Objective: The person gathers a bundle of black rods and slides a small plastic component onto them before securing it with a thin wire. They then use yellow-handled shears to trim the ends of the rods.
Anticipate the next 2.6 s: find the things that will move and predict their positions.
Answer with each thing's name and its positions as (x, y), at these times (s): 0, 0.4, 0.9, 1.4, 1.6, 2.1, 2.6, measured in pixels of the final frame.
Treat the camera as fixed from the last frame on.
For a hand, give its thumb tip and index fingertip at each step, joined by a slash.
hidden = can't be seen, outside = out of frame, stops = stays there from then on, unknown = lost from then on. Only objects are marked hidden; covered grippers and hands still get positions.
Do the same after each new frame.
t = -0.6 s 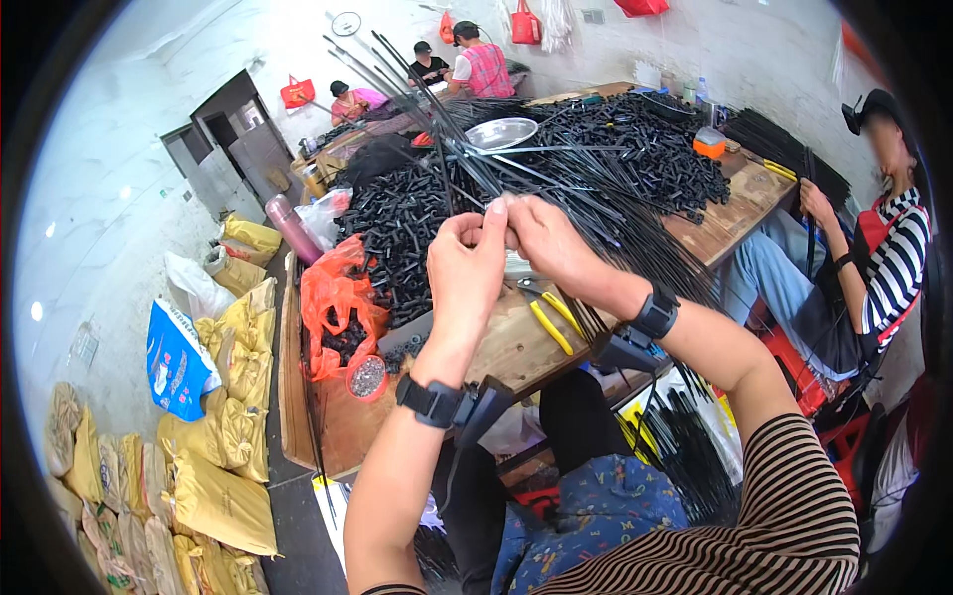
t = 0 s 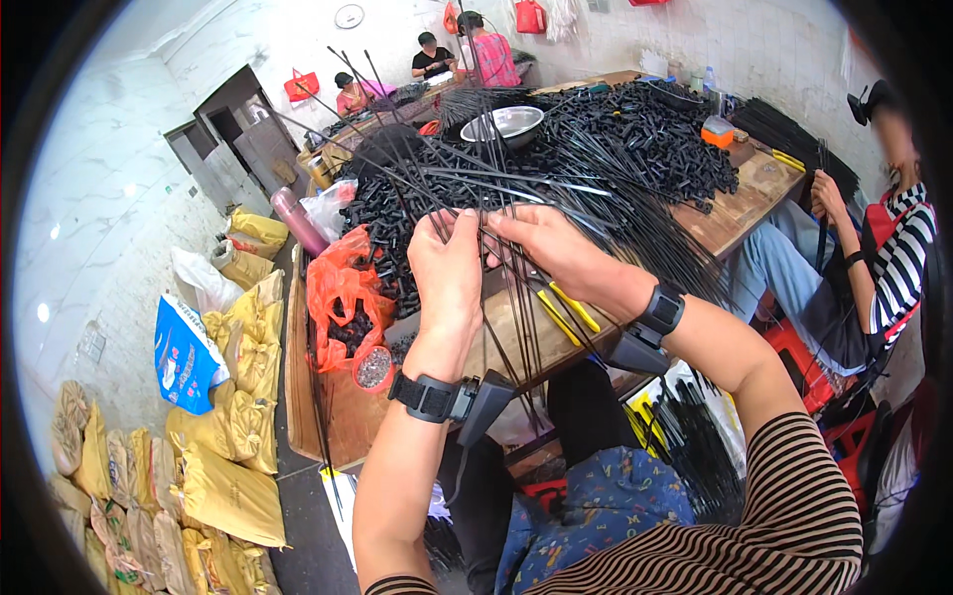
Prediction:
bundle of black rods: (447, 231) (464, 213) (404, 237) (436, 260) (434, 256) (436, 250) (418, 277)
second bunch of black rods: (499, 231) (509, 207) (596, 95) (604, 167) (587, 158) (504, 233) (566, 172)
left hand: (469, 209)/(472, 214) (488, 212)/(495, 222) (397, 221)/(418, 216) (423, 218)/(436, 225) (422, 213)/(433, 224) (449, 194)/(438, 209) (393, 206)/(405, 220)
right hand: (489, 217)/(482, 236) (490, 202)/(493, 230) (589, 96)/(580, 117) (587, 166)/(583, 180) (577, 147)/(566, 157) (502, 232)/(492, 249) (562, 168)/(554, 183)

